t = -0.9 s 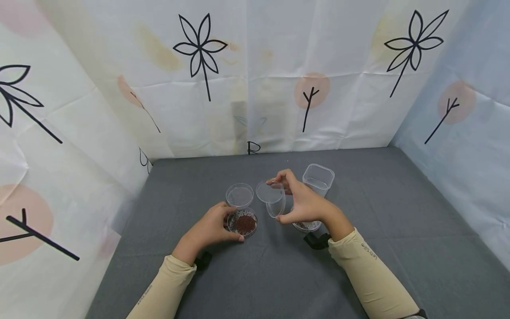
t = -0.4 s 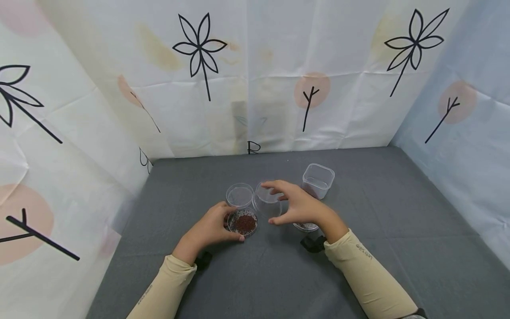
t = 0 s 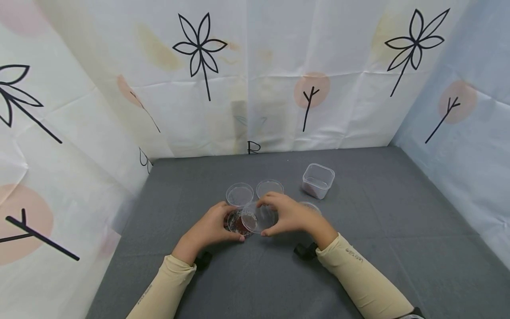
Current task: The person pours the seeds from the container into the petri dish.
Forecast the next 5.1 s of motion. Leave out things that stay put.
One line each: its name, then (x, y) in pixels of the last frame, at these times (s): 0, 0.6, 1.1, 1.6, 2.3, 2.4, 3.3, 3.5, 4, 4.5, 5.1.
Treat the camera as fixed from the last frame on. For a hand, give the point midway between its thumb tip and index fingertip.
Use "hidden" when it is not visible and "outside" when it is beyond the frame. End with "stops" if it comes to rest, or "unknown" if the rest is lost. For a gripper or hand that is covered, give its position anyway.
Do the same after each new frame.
clear round petri dish lid: (258, 217) (251, 223) stops
left hand: (241, 224) (243, 225) (243, 224) (243, 226) (244, 226) (244, 227) (245, 227) (245, 227) (246, 222) (237, 211) (238, 197)
right hand: (257, 222) (250, 227) (247, 228) (248, 230) (247, 229) (247, 229) (263, 209) (275, 198) (301, 181) (309, 179) (315, 177)

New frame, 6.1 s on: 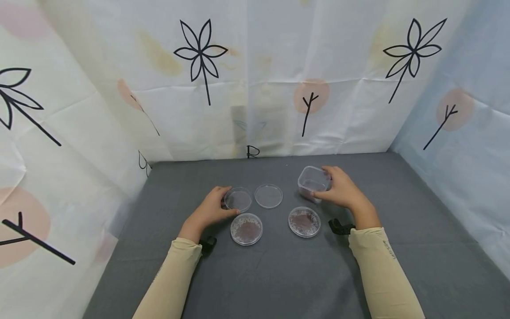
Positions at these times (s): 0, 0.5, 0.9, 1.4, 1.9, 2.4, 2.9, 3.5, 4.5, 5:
clear square plastic seed container: (314, 183) (304, 179) (289, 180) (268, 181) (255, 186) (248, 187) stops
right hand: (316, 180) (305, 177) (290, 179) (267, 182) (252, 186) (245, 188) (242, 188) (240, 188) (239, 190) (244, 186)

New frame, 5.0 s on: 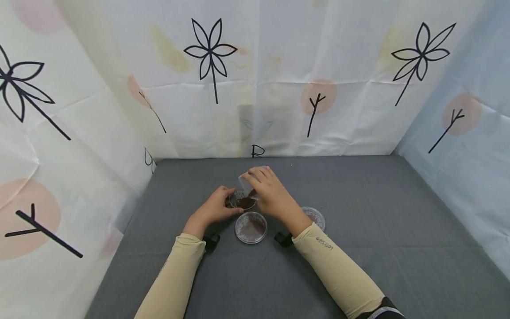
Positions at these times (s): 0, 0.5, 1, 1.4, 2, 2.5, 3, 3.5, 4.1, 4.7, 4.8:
clear square plastic seed container: (253, 183) (278, 175) (304, 177) (310, 178) (314, 181) stops
right hand: (250, 185) (277, 175) (304, 175) (312, 176) (317, 177) (319, 178) (317, 177) (291, 182) (275, 190) (277, 197) (277, 198)

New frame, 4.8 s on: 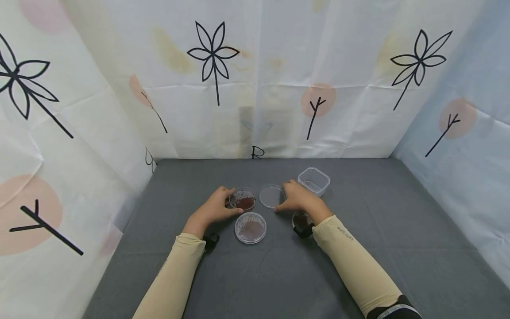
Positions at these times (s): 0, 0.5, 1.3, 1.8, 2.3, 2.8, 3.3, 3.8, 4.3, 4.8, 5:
clear round petri dish lid: (273, 197) (273, 196) (277, 201) (274, 204) (273, 205) (272, 207) (271, 209) (271, 208) (271, 204) (271, 194) (268, 194)
right hand: (277, 199) (277, 198) (274, 194) (274, 202) (276, 205) (274, 207) (273, 207) (274, 209) (272, 202) (266, 195) (261, 195)

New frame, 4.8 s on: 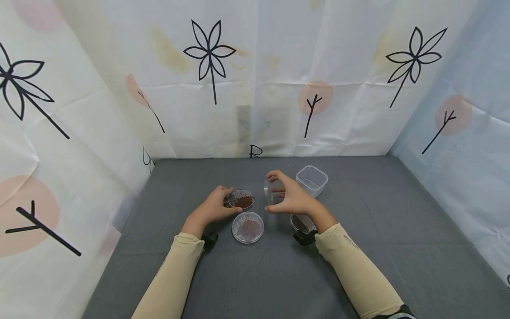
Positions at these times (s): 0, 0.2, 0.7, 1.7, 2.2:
clear round petri dish lid: (269, 192) (266, 193) (255, 194) (243, 197) (242, 198)
right hand: (264, 194) (259, 194) (253, 197) (244, 200) (243, 202)

